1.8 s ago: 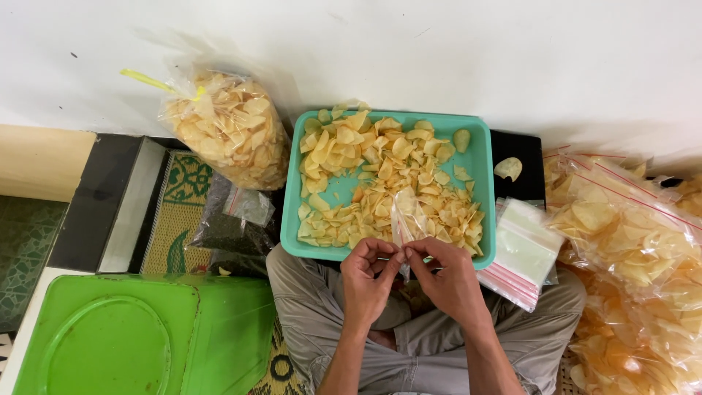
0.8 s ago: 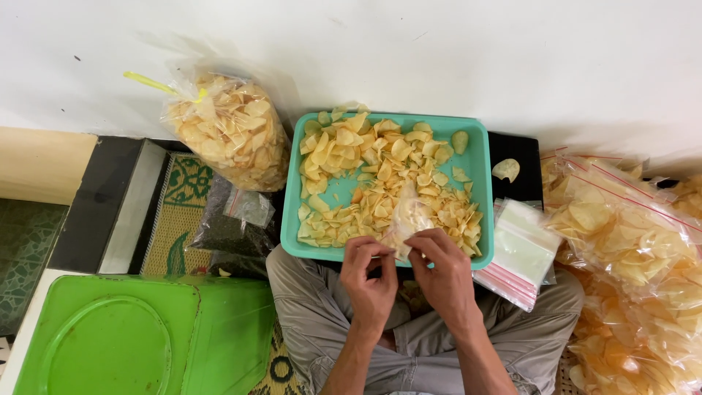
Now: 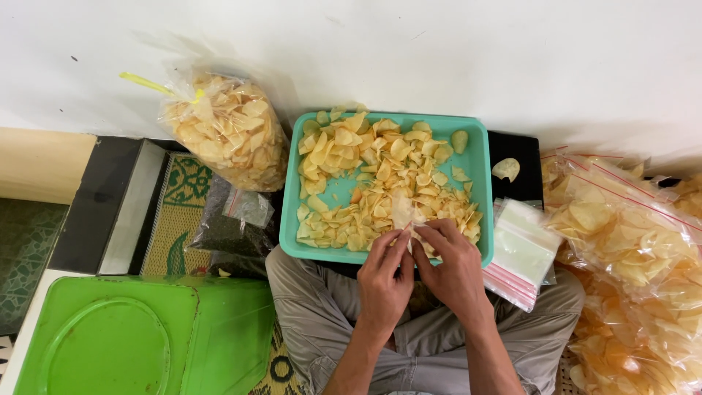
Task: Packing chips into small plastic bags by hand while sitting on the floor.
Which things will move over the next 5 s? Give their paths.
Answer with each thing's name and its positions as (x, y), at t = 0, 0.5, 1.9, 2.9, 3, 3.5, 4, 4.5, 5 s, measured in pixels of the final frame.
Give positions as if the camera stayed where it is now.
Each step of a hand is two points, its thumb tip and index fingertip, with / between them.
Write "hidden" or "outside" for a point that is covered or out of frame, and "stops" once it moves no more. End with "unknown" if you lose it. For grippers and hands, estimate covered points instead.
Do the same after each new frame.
small clear zip bag with red seal: (404, 215) (342, 219) (350, 222) (349, 216) (349, 216) (353, 212) (340, 225) (347, 222) (350, 223)
yellow oval chip: hidden hidden hidden (378, 203) (376, 202) (382, 228) (373, 223) hidden hidden
left hand: (405, 252)/(410, 230) (359, 237)/(362, 225) (346, 223)/(351, 214) (349, 223)/(348, 211) (350, 223)/(348, 211) (363, 230)/(364, 209) (375, 242)/(382, 226) (366, 235)/(371, 225) (348, 228)/(351, 216)
right hand: (416, 245)/(416, 229) (373, 241)/(358, 234) (361, 178)/(364, 169) (389, 218)/(397, 211) (385, 215)/(388, 216) (394, 239)/(403, 247) (383, 237)/(394, 245) (374, 231)/(377, 238) (407, 186)/(417, 178)

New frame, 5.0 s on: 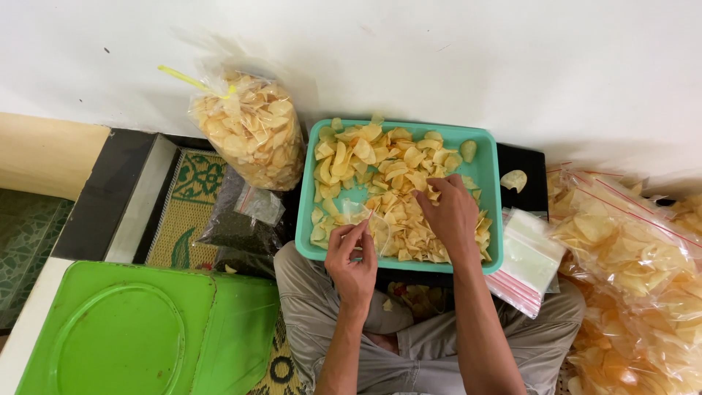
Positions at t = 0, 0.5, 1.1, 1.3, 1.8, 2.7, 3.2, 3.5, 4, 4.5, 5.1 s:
left hand: (363, 229)/(367, 218) (370, 229)/(372, 220) (372, 232)/(373, 223) (362, 227)/(364, 218) (367, 231)/(368, 220) (371, 233)/(372, 223) (348, 230)/(348, 223) (350, 229)/(350, 221) (380, 235)/(381, 223) (380, 238)/(380, 227) (371, 236)/(372, 227)
right hand: (419, 193)/(428, 186) (398, 248)/(400, 250) (384, 248)/(385, 245) (401, 207)/(400, 200) (406, 196)/(411, 195) (382, 236)/(375, 237) (379, 163)/(380, 157) (395, 198)/(401, 199) (408, 243)/(412, 244) (387, 247)/(380, 242) (404, 195)/(406, 195)

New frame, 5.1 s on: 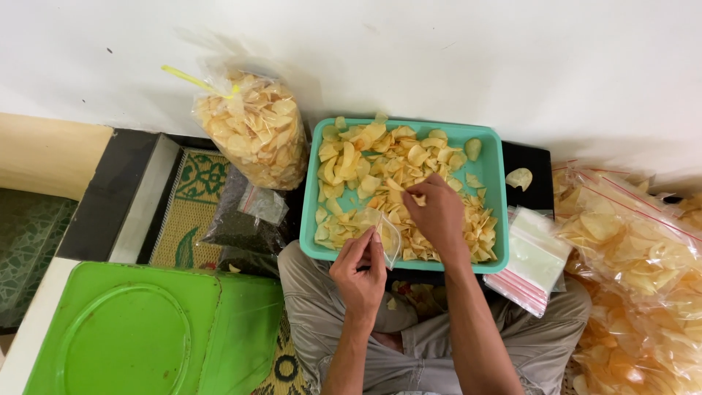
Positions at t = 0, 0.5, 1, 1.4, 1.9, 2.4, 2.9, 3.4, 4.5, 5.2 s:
small clear zip bag with red seal: (376, 233) (384, 229) (382, 225) (376, 226) (355, 233) (350, 233) (357, 231) (363, 233) (330, 240) (359, 235)
left hand: (374, 236)/(375, 227) (390, 240)/(392, 230) (396, 242)/(394, 231) (380, 244)/(378, 234) (348, 234)/(345, 227) (347, 239)/(343, 230) (363, 243)/(359, 232) (386, 254)/(385, 241) (326, 248)/(319, 236) (371, 250)/(368, 236)
right hand: (406, 194)/(408, 193) (414, 251)/(419, 251) (403, 249)/(407, 234) (399, 247)/(399, 238) (386, 197)/(386, 192) (377, 198)/(384, 197) (391, 255)/(393, 251) (388, 251)/(387, 244) (369, 225)/(375, 218) (376, 251)/(382, 244)

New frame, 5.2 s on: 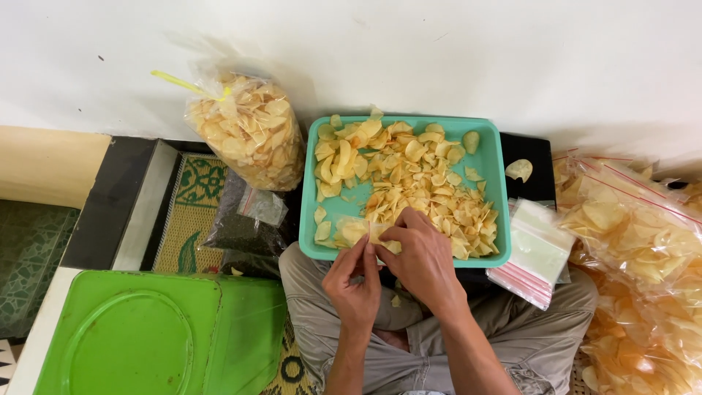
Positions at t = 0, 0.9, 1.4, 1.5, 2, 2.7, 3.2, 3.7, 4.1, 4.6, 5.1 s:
small clear zip bag with red seal: (360, 234) (385, 230) (392, 234) (392, 235) (395, 233) (398, 231) (387, 232) (381, 234) (386, 236) (395, 237) (387, 233)
pale yellow chip: hidden hidden hidden (457, 189) (440, 215) (407, 234) hidden hidden hidden hidden hidden
left hand: (372, 248)/(369, 234) (382, 235)/(377, 234) (384, 238)/(379, 235) (384, 239)/(379, 234) (393, 241)/(389, 235) (402, 244)/(403, 240) (391, 240)/(389, 235) (373, 239)/(369, 229) (381, 241)/(373, 230) (396, 250)/(393, 236) (405, 254)/(406, 246)
right hand: (377, 249)/(384, 241) (438, 175)/(439, 169) (452, 172)/(457, 172) (452, 191)/(457, 184) (449, 228)/(456, 220) (419, 259)/(406, 244) (414, 263)/(394, 247) (438, 160)/(451, 158) (436, 179)/(444, 178) (426, 266)/(434, 257) (410, 250)/(416, 240)

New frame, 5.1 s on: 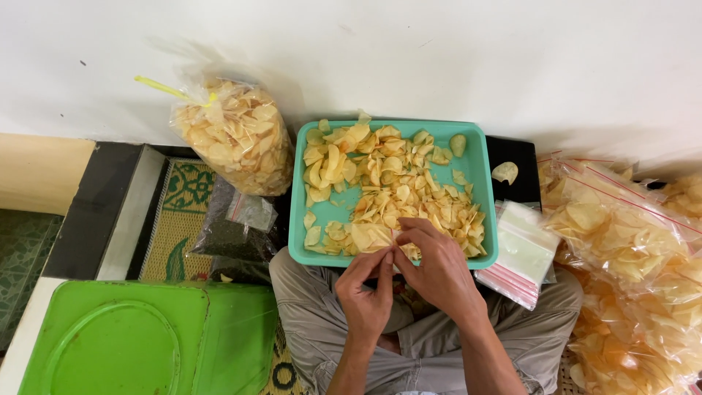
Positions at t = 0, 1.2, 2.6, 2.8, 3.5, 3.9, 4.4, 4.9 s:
small clear zip bag with red seal: (374, 238) (359, 243) (367, 241) (365, 243) (364, 243) (362, 241) stops
left hand: (392, 259)/(392, 250) (347, 248)/(343, 241) (362, 249)/(361, 239) (353, 250)/(349, 239) (355, 250)/(351, 239) (354, 249)/(351, 239) (360, 250)/(358, 243) (367, 253)/(367, 243)
right hand: (397, 254)/(403, 244) (412, 199)/(417, 189) (382, 248)/(385, 245) (407, 213)/(413, 209) (394, 221)/(400, 221) (406, 241)/(409, 236) (374, 253)/(378, 238) (380, 266)/(380, 254)

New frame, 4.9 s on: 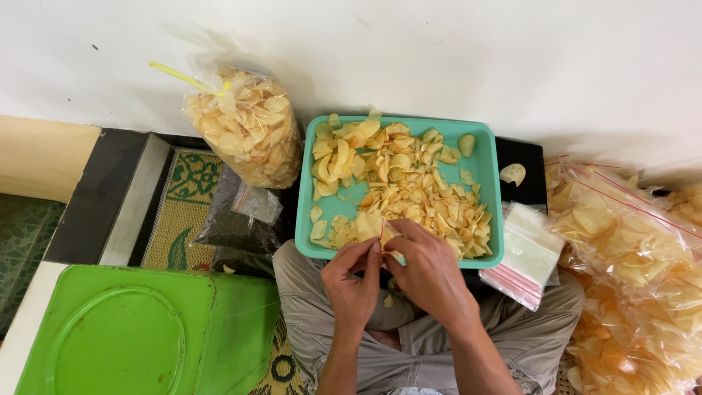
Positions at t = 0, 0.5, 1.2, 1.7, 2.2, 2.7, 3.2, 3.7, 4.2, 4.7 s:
small clear zip bag with red seal: (374, 233) (383, 233) (398, 241) (381, 218) (370, 222) (368, 232) (365, 234) (379, 231) (392, 244) (399, 243)
left hand: (379, 249)/(380, 239) (377, 238)/(373, 232) (401, 271)/(396, 235) (384, 247)/(372, 217) (385, 254)/(370, 221) (381, 246)/(367, 218) (371, 248)/(363, 222) (389, 257)/(373, 222) (403, 257)/(396, 221) (406, 258)/(399, 224)
right hand: (390, 262)/(391, 250) (402, 248)/(388, 247) (423, 227)/(407, 224) (413, 252)/(407, 245) (417, 243)/(406, 240) (418, 244)/(404, 238) (408, 254)/(398, 235) (422, 244)/(414, 225) (408, 249)/(395, 238) (415, 249)/(406, 238)

